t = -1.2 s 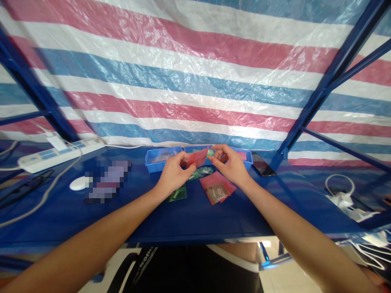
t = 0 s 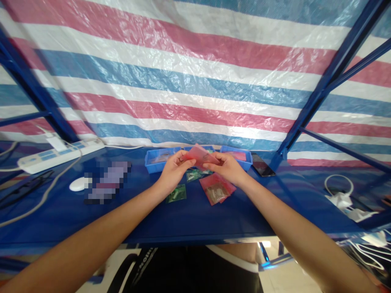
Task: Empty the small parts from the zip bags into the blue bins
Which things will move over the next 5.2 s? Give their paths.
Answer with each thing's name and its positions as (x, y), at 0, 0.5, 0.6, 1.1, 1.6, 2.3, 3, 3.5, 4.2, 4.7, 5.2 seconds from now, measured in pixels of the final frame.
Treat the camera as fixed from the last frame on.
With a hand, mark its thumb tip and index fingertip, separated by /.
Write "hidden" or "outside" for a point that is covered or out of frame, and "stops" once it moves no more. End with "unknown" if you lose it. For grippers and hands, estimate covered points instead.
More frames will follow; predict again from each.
pink zip bag: (199, 156) (234, 148) (235, 151) (234, 153) (234, 155) (229, 154) (234, 156) stops
green zip bag: (193, 175) (193, 175) (193, 175) (193, 175) (194, 175) (194, 174) (199, 164) (202, 163) (202, 167) (200, 162) (204, 168)
left hand: (198, 161)/(193, 159) (197, 160)/(194, 160) (197, 161)/(195, 161) (198, 163)/(196, 162) (201, 170)/(203, 170) (198, 175)/(204, 174) (201, 167)/(203, 158) (202, 169)/(201, 157) (202, 172)/(208, 166) (201, 167)/(201, 156) (206, 178)/(210, 163)
right hand: (205, 166)/(205, 162) (242, 146)/(237, 145) (242, 148)/(237, 148) (240, 152)/(233, 152) (253, 153)/(240, 154) (240, 151)/(231, 153) (202, 171)/(201, 161) (203, 172)/(204, 163) (208, 166)/(207, 159) (205, 170)/(207, 167) (207, 166)/(207, 158)

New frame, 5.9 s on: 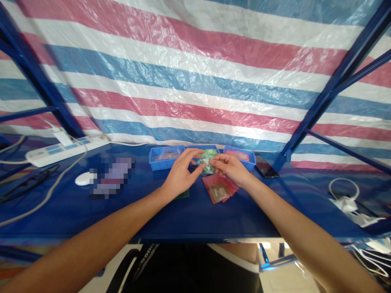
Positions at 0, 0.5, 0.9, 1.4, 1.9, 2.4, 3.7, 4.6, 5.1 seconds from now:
green zip bag: (205, 161) (204, 160) (205, 158) (203, 158) (194, 152) (202, 153) hidden hidden hidden
green zip bag: (207, 171) (207, 171) (207, 171) (207, 171) (207, 171) (206, 171) (207, 163) stops
left hand: (205, 165)/(205, 154) (208, 168)/(207, 162) (204, 165)/(203, 156) (207, 169)/(206, 158) (191, 155)/(189, 153) (197, 162)/(200, 158) (204, 165)/(204, 158) (204, 166)/(203, 158) (206, 168)/(206, 159)
right hand: (210, 162)/(213, 166) (210, 162)/(208, 166) (209, 166)/(211, 160) (207, 171)/(209, 164) (209, 165)/(209, 164) (208, 168)/(207, 168) (210, 164)/(211, 157) (209, 165)/(209, 166) (208, 168)/(210, 168)

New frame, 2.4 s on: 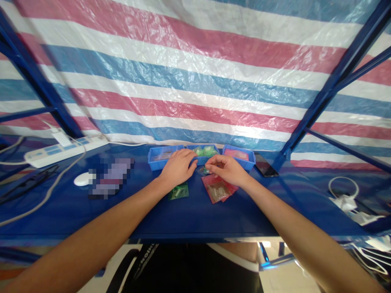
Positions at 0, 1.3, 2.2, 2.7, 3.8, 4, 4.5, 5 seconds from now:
green zip bag: (205, 171) (206, 162) (204, 160) (205, 163) (208, 160) (207, 154) stops
left hand: (196, 162)/(199, 158) (203, 165)/(203, 158) (203, 166)/(202, 158) (205, 168)/(205, 158) (204, 165)/(203, 154) (205, 165)/(206, 161) (205, 166)/(205, 169) (207, 173)/(205, 168)
right hand: (207, 167)/(206, 168) (209, 163)/(210, 156) (208, 164)/(209, 166) (207, 168)/(210, 168) (211, 158)/(215, 165) (213, 156)/(217, 161) (208, 163)/(206, 166) (208, 167)/(206, 169)

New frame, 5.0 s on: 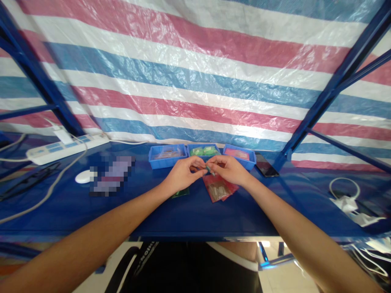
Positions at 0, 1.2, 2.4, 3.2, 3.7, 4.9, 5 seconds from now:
green zip bag: (208, 168) (206, 170) (202, 151) stops
small clear zip bag: hidden hidden hidden (169, 136) (169, 143) (172, 146) (172, 148)
left hand: (208, 172)/(205, 168) (203, 176)/(206, 166) (194, 161)/(198, 160) (165, 137)/(163, 138) (168, 144)/(169, 140) (173, 144)/(171, 145) (173, 145)/(171, 146)
right hand: (209, 167)/(206, 169) (212, 174)/(206, 169) (210, 158)/(207, 151) (214, 153)/(212, 147) (213, 154)/(211, 149) stops

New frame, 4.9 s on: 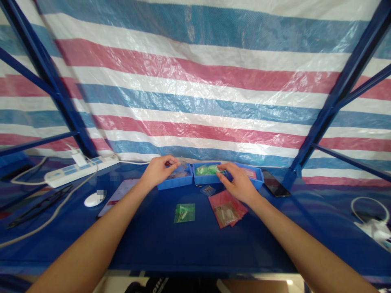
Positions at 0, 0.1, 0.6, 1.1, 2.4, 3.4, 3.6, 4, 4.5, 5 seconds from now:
small clear zip bag: (208, 190) (208, 190) (209, 190) (207, 192) (199, 187) (195, 176) (184, 170) hidden hidden hidden
left hand: (180, 164)/(178, 165) (180, 165)/(178, 165) (176, 164)/(180, 164) (182, 171)/(188, 170) (198, 171)/(196, 167) (201, 177)/(199, 169) (188, 169)/(190, 166) (200, 182)/(204, 173) (191, 173)/(197, 167) (194, 176)/(193, 178)
right hand: (219, 175)/(216, 170) (220, 174)/(217, 169) (213, 186)/(209, 183) (213, 194)/(205, 193) (202, 195)/(195, 194) (208, 194)/(203, 192) (210, 193)/(204, 194) (212, 185)/(206, 185) (210, 187)/(208, 185) (199, 227)/(191, 209)

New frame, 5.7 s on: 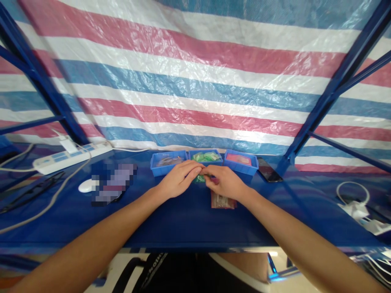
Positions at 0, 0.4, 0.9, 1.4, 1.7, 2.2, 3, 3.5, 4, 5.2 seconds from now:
green zip bag with metal parts: (201, 176) (204, 167) (207, 170) (212, 168) (211, 170) (205, 166) (204, 166) (203, 160) (203, 161) (204, 157)
left hand: (201, 170)/(206, 169) (203, 173)/(204, 164) (207, 178)/(208, 164) (208, 176)/(214, 164) (203, 176)/(212, 164) (202, 171)/(201, 173) (203, 175)/(204, 156) (202, 172)/(204, 156) (201, 169)/(202, 167) (198, 167)/(200, 160)
right hand: (207, 179)/(199, 177) (208, 170)/(207, 164) (209, 171)/(209, 163) (211, 169)/(211, 161) (210, 169)/(210, 161) (209, 168)/(209, 163) (207, 174)/(208, 167) (206, 159)/(207, 153) (207, 168)/(205, 165) (213, 160)/(212, 158)

